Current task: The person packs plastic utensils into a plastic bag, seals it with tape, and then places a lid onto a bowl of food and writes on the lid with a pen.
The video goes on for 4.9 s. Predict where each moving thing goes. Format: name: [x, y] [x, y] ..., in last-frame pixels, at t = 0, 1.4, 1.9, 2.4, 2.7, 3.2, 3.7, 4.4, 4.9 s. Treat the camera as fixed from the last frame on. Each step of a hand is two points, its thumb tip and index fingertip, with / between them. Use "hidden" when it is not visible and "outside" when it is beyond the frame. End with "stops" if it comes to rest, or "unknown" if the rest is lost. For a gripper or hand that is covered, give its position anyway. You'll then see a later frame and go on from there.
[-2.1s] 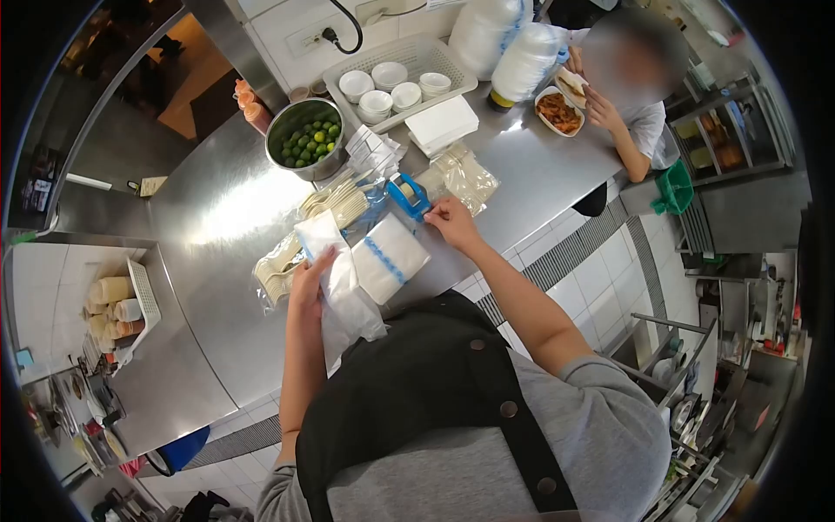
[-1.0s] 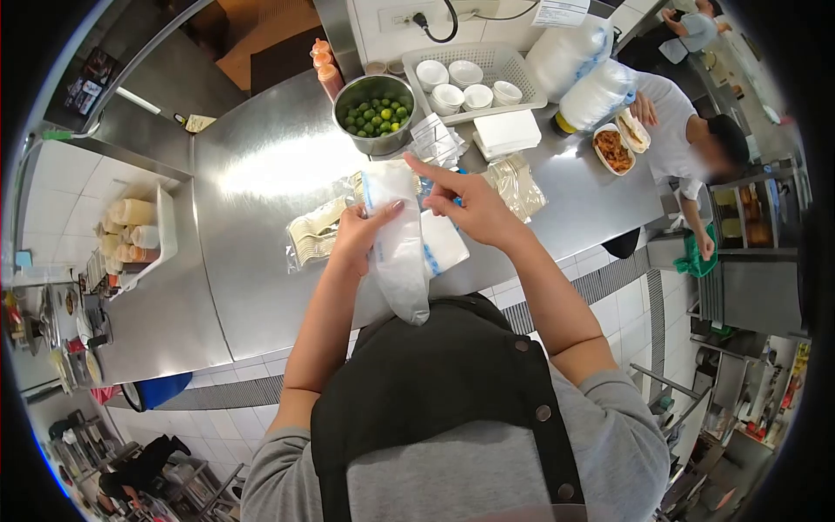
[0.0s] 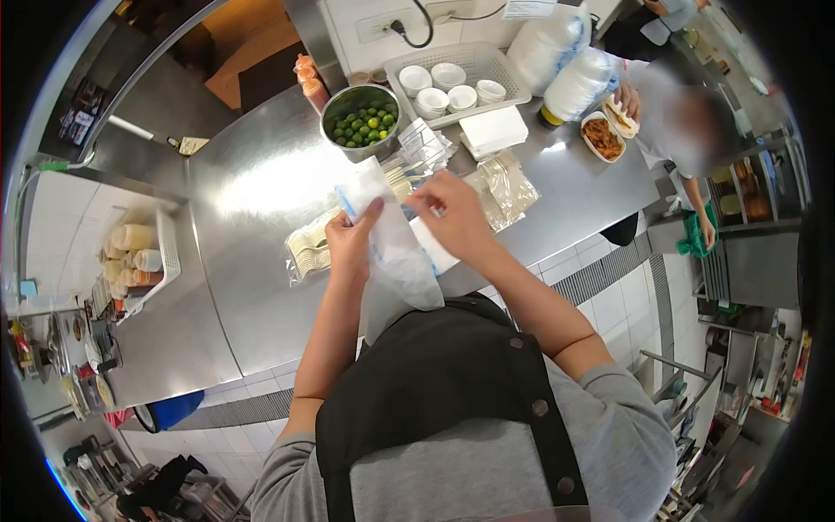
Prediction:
clear plastic packet with napkin and utensils: [373, 209] [403, 236] [393, 207] [395, 190] [413, 176] [392, 188] [397, 194] [365, 220] [368, 222]
clear plastic bag: [398, 290] [381, 301] [372, 295] [387, 301] [388, 301] [394, 295] [390, 292] [372, 298] [376, 297]
left hand: [380, 203]/[375, 205] [366, 206]/[384, 215] [377, 228]/[381, 225] [402, 242]/[404, 217] [408, 232]/[399, 219] [399, 212]/[397, 213] [391, 209]/[391, 210] [357, 226]/[348, 235] [359, 228]/[350, 238]
right hand: [409, 205]/[415, 193] [405, 231]/[395, 225] [402, 250]/[393, 235] [400, 201]/[405, 200] [417, 192]/[423, 193] [408, 212]/[420, 209] [415, 188]/[424, 198] [460, 200]/[468, 206] [463, 202]/[465, 207]

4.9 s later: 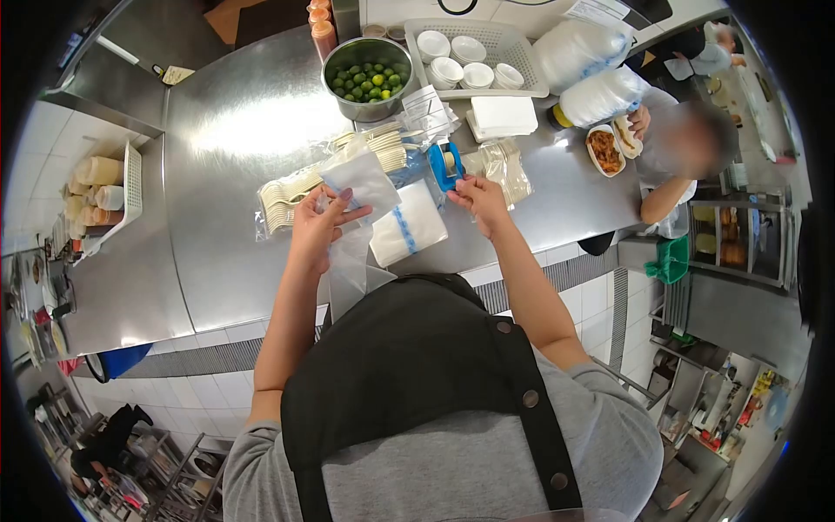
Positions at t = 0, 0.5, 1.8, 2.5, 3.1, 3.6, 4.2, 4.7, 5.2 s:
clear plastic packet with napkin and utensils: [360, 187] [368, 187] [400, 191] [347, 164] [313, 141] stops
clear plastic bag: [355, 271] [358, 272] [346, 278] [325, 260] [196, 453] [395, 370] [342, 218] [393, 200] [390, 172]
left hand: [348, 191]/[336, 201] [357, 191]/[347, 199] [390, 199]/[391, 197] [309, 194]/[317, 203] outside outside [293, 146]/[302, 143] [351, 113]/[382, 111] [384, 167]/[380, 163]
right hand: [458, 182]/[459, 188] [461, 192]/[465, 192] [393, 178]/[416, 117] [347, 151]/[343, 148] [339, 175]/[328, 167] [448, 153]/[446, 143] [406, 171]/[408, 168] [400, 154]/[398, 146] [435, 129]/[415, 123]

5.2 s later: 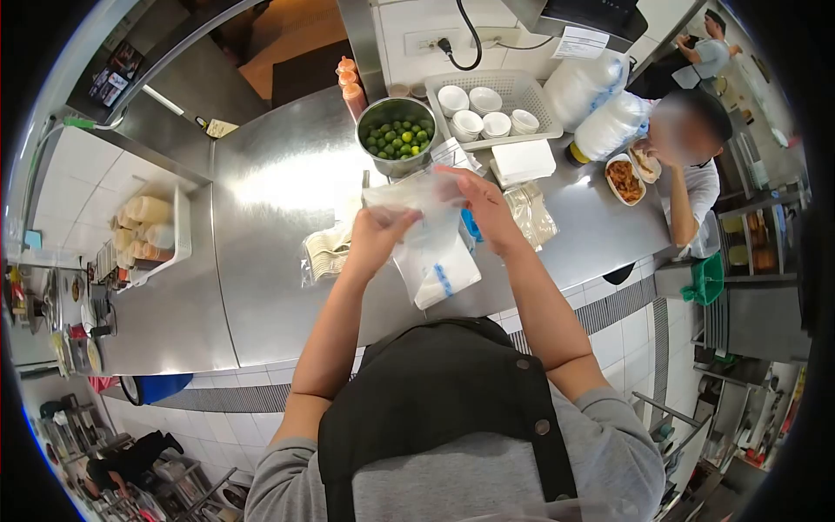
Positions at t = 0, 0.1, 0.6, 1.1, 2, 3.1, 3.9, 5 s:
clear plastic bag: [420, 222] [416, 211] [375, 240] [369, 271] [368, 273] [374, 300] [376, 296] [361, 273]
folded white paper napkin: hidden hidden hidden hidden hidden [529, 157] [527, 161] [454, 230]
left hand: [415, 218]/[412, 215] [385, 195]/[394, 196] [331, 239]/[316, 241] [404, 259]/[400, 260] [402, 263]/[397, 268] [395, 286]/[395, 267] [395, 289]/[396, 268] [404, 266]/[406, 239]
right hand: [454, 181]/[438, 177] [451, 192]/[441, 184] [428, 237]/[421, 239] [407, 263]/[410, 267] [408, 270]/[410, 274] [504, 180]/[511, 164] [514, 170]/[518, 165] [485, 237]/[470, 230]

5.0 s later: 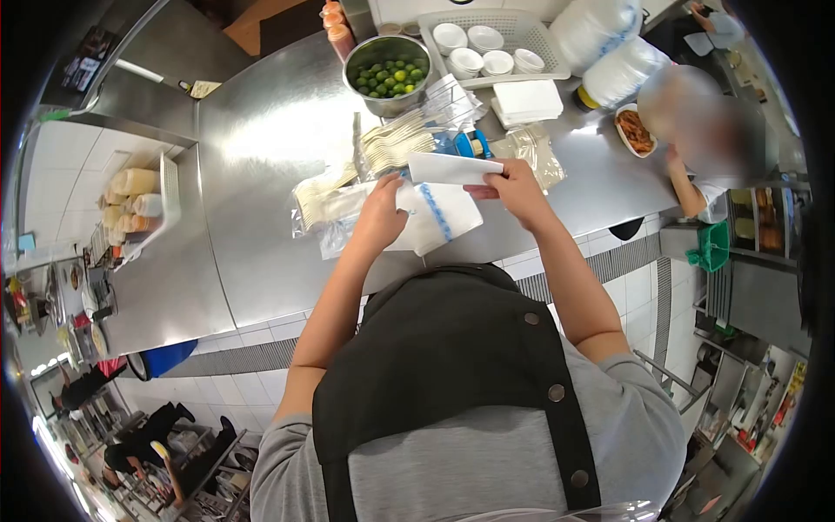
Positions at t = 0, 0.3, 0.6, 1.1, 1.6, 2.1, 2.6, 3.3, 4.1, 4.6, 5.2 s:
clear plastic bag: [352, 219] [354, 224] [372, 212] [400, 188] [421, 166] [420, 164] [412, 165] [419, 149] [479, 173] [490, 168] [444, 205]
folded white paper napkin: [453, 170] [439, 198] [443, 203] [437, 183] [457, 161] [449, 165] [442, 158] [430, 148] [445, 165] [462, 173] [428, 212]
left hand: [398, 210]/[401, 181] [397, 201]/[395, 170] [417, 201]/[416, 165] [465, 214]/[471, 172] [480, 203]/[497, 160] [475, 202]/[491, 154] [473, 193]/[489, 141] [470, 188]/[490, 129] [517, 250]/[554, 217] [425, 149]/[426, 148] [410, 205]/[410, 207]
right hand: [486, 177]/[470, 170] [462, 214]/[450, 209] [458, 217]/[459, 218] [462, 201]/[451, 191] [485, 204]/[473, 182] [469, 187]/[457, 166] [479, 172]/[470, 151] [462, 178]/[452, 163] [463, 145]/[439, 138] [493, 141]/[456, 138] [452, 224]/[447, 217]

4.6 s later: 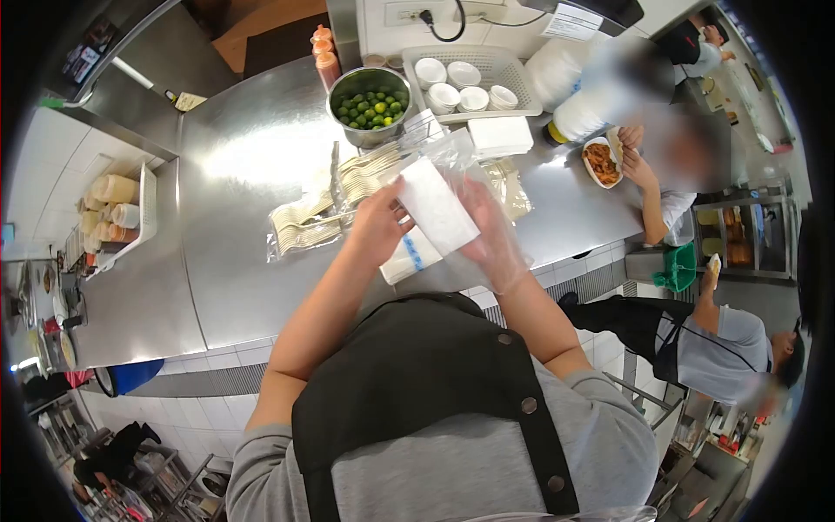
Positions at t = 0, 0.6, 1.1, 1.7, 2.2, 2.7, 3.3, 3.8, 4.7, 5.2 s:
clear plastic bag: [463, 202] [417, 236] [417, 245] [384, 249] [392, 267] [392, 267] [392, 267] [392, 267] [392, 267] [411, 269]
folded white paper napkin: [437, 206] [401, 242] [409, 258] [372, 268] [382, 283] stops
cream plastic fork: hidden hidden hidden hidden [377, 163] [350, 225] [356, 271] [388, 225] [528, 218] [541, 234]
cream plastic spoon: hidden hidden hidden hidden hidden hidden [334, 195] [385, 219] [527, 216] [540, 233]
left hand: [403, 182]/[403, 181] [383, 235]/[383, 237] [377, 253]/[377, 259] [355, 266]/[353, 269] [314, 284]/[303, 286] [320, 216]/[329, 215] [301, 244]/[315, 250] [306, 202]/[333, 206] [386, 193]/[404, 195] [421, 233]/[448, 232]
right hand: [467, 177]/[433, 173] [423, 254]/[419, 247] [451, 277]/[426, 253] [441, 198]/[434, 187] [420, 152]/[416, 149] [374, 244]/[378, 238] [353, 213]/[353, 214] [361, 245]/[367, 238] [460, 222]/[453, 222] [523, 239]/[523, 240]

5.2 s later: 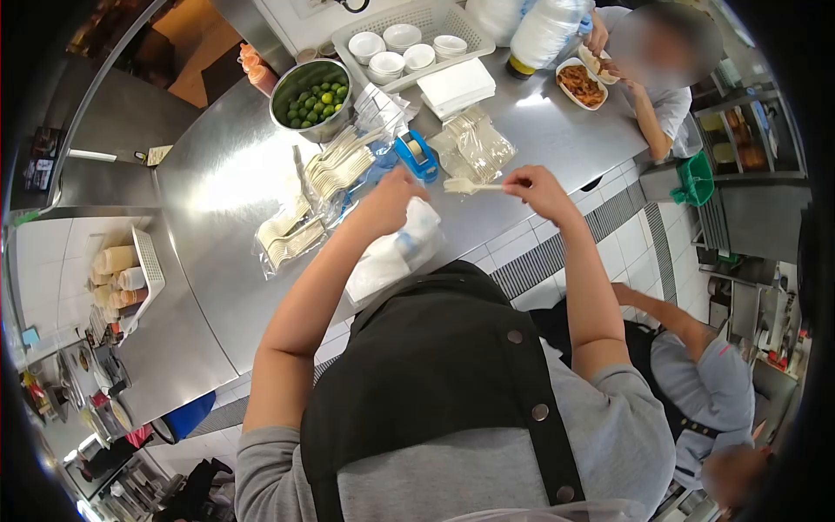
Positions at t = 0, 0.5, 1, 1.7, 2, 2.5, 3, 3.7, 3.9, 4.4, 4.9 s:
clear plastic bag: [395, 251] [392, 257] [393, 258] [390, 256] [378, 249] [364, 244] [365, 231] [384, 240] [378, 237] [257, 237] [359, 170]
folded white paper napkin: [378, 273] [378, 273] [378, 273] [378, 273] [378, 273] [378, 273] [378, 273] [377, 263] [378, 257] [373, 227] [367, 182]
cream plastic fork: [475, 187] [430, 222] [401, 257] [368, 265] [352, 269] [346, 261] [346, 261] [372, 260] [373, 258] [363, 233] [344, 186]
cream plastic spoon: [472, 185] [427, 222] [398, 258] [365, 267] [350, 271] [342, 263] [342, 263] [369, 261] [370, 259] [360, 235] [341, 187]
left hand: [397, 211]/[425, 202] [423, 214]/[423, 213] [424, 219]/[425, 217] [452, 236]/[469, 197] unknown
right hand: [506, 188]/[507, 188] [460, 218]/[462, 222] [418, 253]/[404, 234] [403, 258]/[398, 251] [421, 253]/[409, 244] [443, 233]/[432, 232] [452, 187]/[450, 188] [406, 224]/[395, 204] [398, 218]/[390, 211] [385, 193]/[366, 181] [473, 149]/[451, 126]

